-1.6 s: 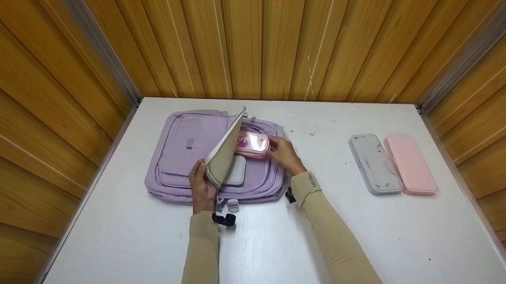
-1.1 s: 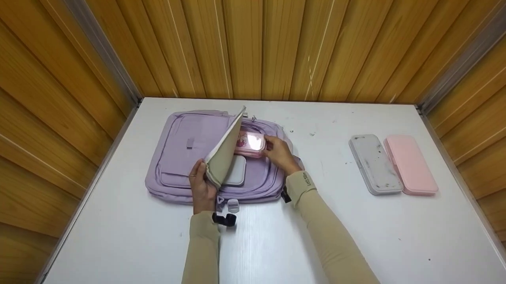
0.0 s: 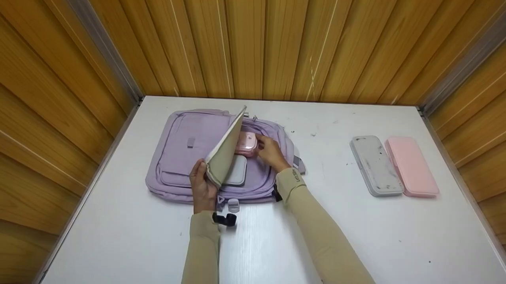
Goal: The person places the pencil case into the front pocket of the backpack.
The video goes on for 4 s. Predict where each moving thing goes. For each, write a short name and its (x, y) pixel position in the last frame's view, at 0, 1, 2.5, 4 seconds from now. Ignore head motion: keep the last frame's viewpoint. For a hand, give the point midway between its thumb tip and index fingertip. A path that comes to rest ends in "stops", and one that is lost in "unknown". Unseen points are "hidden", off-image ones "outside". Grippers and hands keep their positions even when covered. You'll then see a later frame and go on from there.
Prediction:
right hand: (259, 144) (254, 145) (296, 142) (390, 174)

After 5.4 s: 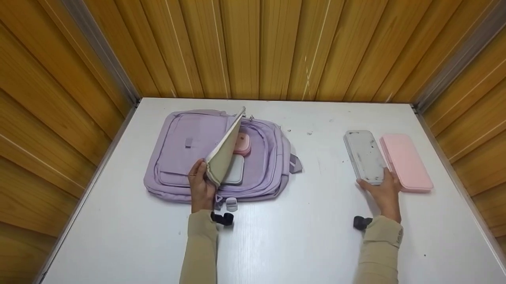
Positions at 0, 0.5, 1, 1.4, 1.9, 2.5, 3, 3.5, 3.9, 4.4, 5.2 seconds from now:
scuffed grey pencil case: (366, 158) (366, 157) (365, 155) (361, 154) (352, 148) (337, 141) (321, 137) (305, 136) (295, 139) (283, 142) (272, 143)
right hand: (376, 176) (378, 175) (377, 175) (374, 173) (368, 168) (357, 161) (344, 156) (331, 153) (322, 153) (311, 153) (301, 150)

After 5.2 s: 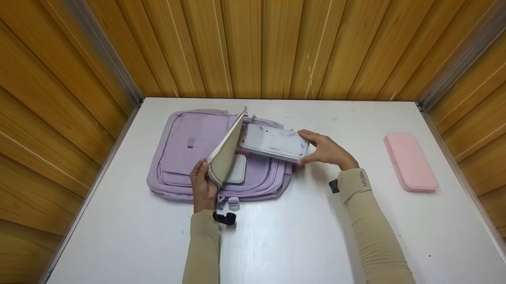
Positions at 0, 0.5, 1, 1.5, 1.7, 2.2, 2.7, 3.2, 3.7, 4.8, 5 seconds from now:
scuffed grey pencil case: (274, 143) (269, 143) (266, 142) (264, 141) (262, 141) (261, 141) (261, 140) (261, 140) (261, 140) stops
right hand: (303, 150) (298, 148) (293, 147) (288, 146) (285, 145) (282, 145) (286, 146) (286, 147) (286, 146) (280, 145) (279, 144)

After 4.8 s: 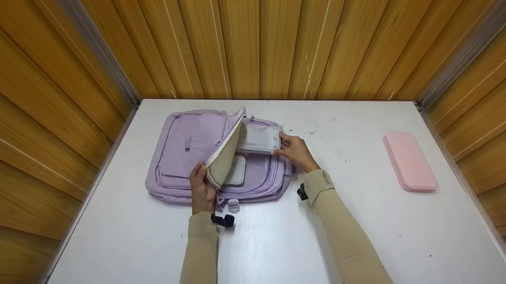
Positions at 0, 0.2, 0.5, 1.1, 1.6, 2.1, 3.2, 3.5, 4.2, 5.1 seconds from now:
scuffed grey pencil case: (258, 139) (257, 138) (256, 138) (254, 137) (252, 137) (250, 136) stops
right hand: (280, 145) (279, 144) (277, 144) (272, 142) (268, 141) (263, 141) (255, 140) (255, 140) (271, 135) (339, 135)

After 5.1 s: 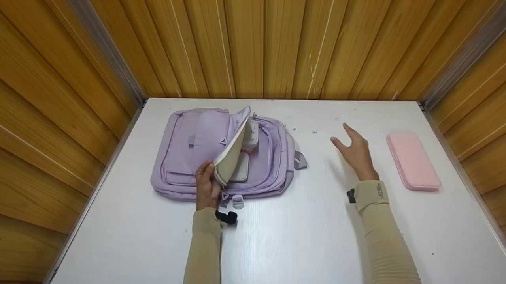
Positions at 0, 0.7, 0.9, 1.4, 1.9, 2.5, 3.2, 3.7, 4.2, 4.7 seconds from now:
plain pink pencil case: (414, 161) (414, 161) (414, 161) (414, 161) (411, 159) (407, 159) (393, 156) (383, 155) (372, 155) (368, 153)
right hand: (342, 133) (400, 148) (407, 153) (417, 165) (422, 173) (419, 176) (407, 174) (400, 173) (391, 172) (388, 169)

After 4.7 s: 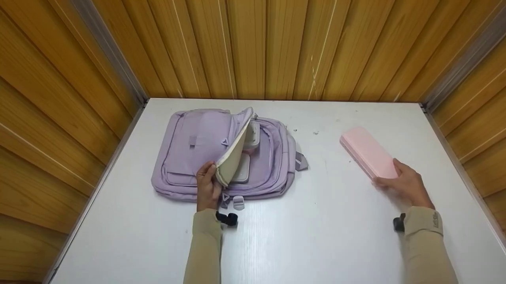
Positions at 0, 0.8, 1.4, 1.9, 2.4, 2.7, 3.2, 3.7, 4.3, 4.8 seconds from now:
plain pink pencil case: (370, 155) (354, 150) (342, 150) (330, 151) (319, 152) (311, 155) (296, 160) (281, 162) (274, 163) (270, 165)
right hand: (389, 171) (379, 165) (367, 163) (356, 162) (346, 162) (339, 163) (324, 166) (310, 166) (303, 167) (297, 169)

